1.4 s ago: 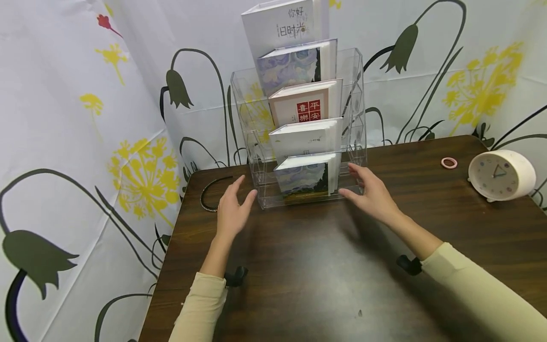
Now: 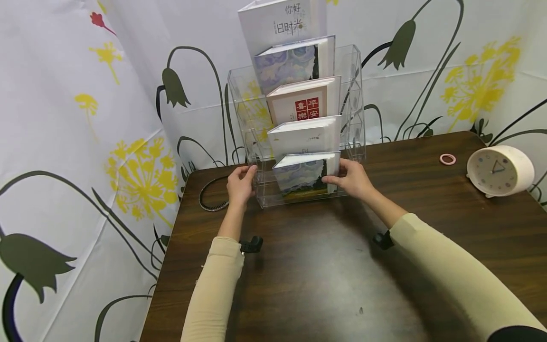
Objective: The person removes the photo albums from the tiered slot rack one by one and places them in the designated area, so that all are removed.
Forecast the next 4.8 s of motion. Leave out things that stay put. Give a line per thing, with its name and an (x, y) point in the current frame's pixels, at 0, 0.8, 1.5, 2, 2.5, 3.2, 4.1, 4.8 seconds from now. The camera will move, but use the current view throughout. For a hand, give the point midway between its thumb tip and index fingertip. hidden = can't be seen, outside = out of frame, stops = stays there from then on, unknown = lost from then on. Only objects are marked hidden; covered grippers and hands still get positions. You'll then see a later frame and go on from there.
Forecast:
small landscape painting photo album: (305, 178) (306, 177) (339, 162) (412, 134) (410, 150) (407, 167) stops
right hand: (314, 175) (315, 174) (350, 165) (412, 156) unknown

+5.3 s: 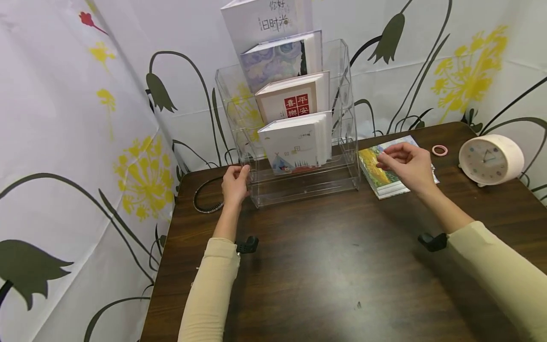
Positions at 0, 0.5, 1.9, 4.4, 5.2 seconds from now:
white illustrated photo album: (295, 143) (295, 143) (295, 146) (443, 209) (443, 210)
right hand: (369, 156) (325, 138) (306, 142) (448, 218) (460, 228)

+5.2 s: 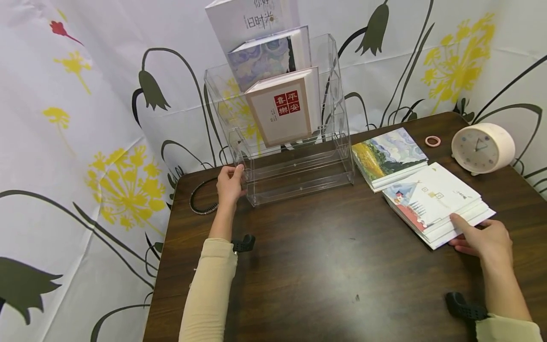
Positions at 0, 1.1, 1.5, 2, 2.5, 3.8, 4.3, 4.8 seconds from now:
beige photo album with red characters: (283, 108) (283, 108) (283, 108) (283, 108) (283, 108) (295, 99) (359, 161) (372, 234)
right hand: (455, 219) (455, 211) (380, 181) (317, 123) (300, 98) (310, 103) (368, 167) (378, 219)

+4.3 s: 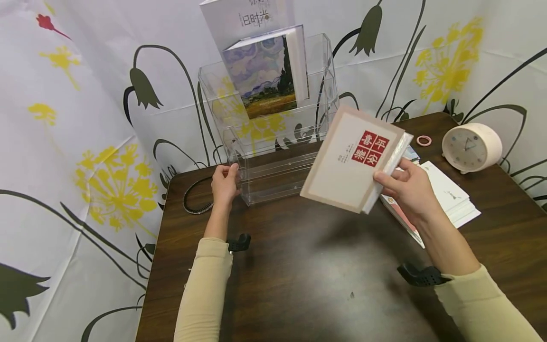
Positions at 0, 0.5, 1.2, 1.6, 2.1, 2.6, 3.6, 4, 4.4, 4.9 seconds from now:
beige photo album with red characters: (354, 160) (365, 232) (365, 240) stops
right hand: (363, 166) (372, 217) (370, 225) (372, 226) (375, 230) (374, 227) (337, 145) (329, 138) (326, 139) (324, 142)

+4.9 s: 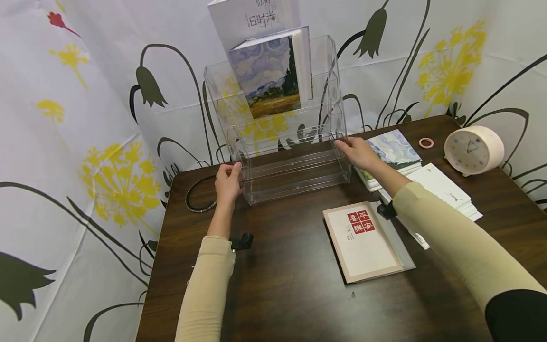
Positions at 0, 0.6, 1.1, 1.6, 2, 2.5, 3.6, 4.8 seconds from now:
landscape painting photo album with cypress: (271, 74) (271, 74) (271, 74) (270, 74) (275, 79) (254, 73) (277, 240) (287, 251)
left hand: (229, 167) (211, 144) (231, 91) (246, 84) (252, 86) (230, 90) (252, 233) (255, 249)

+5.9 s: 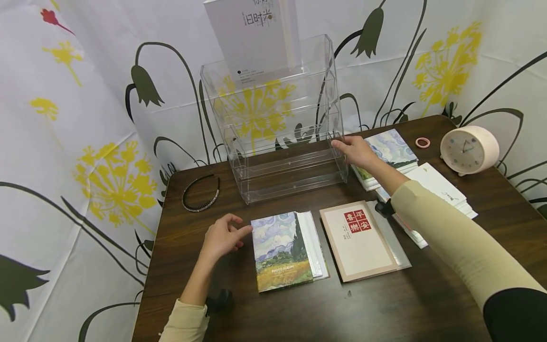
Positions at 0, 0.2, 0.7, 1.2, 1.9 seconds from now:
left hand: (237, 223) (232, 196) (230, 108) (221, 54) unknown

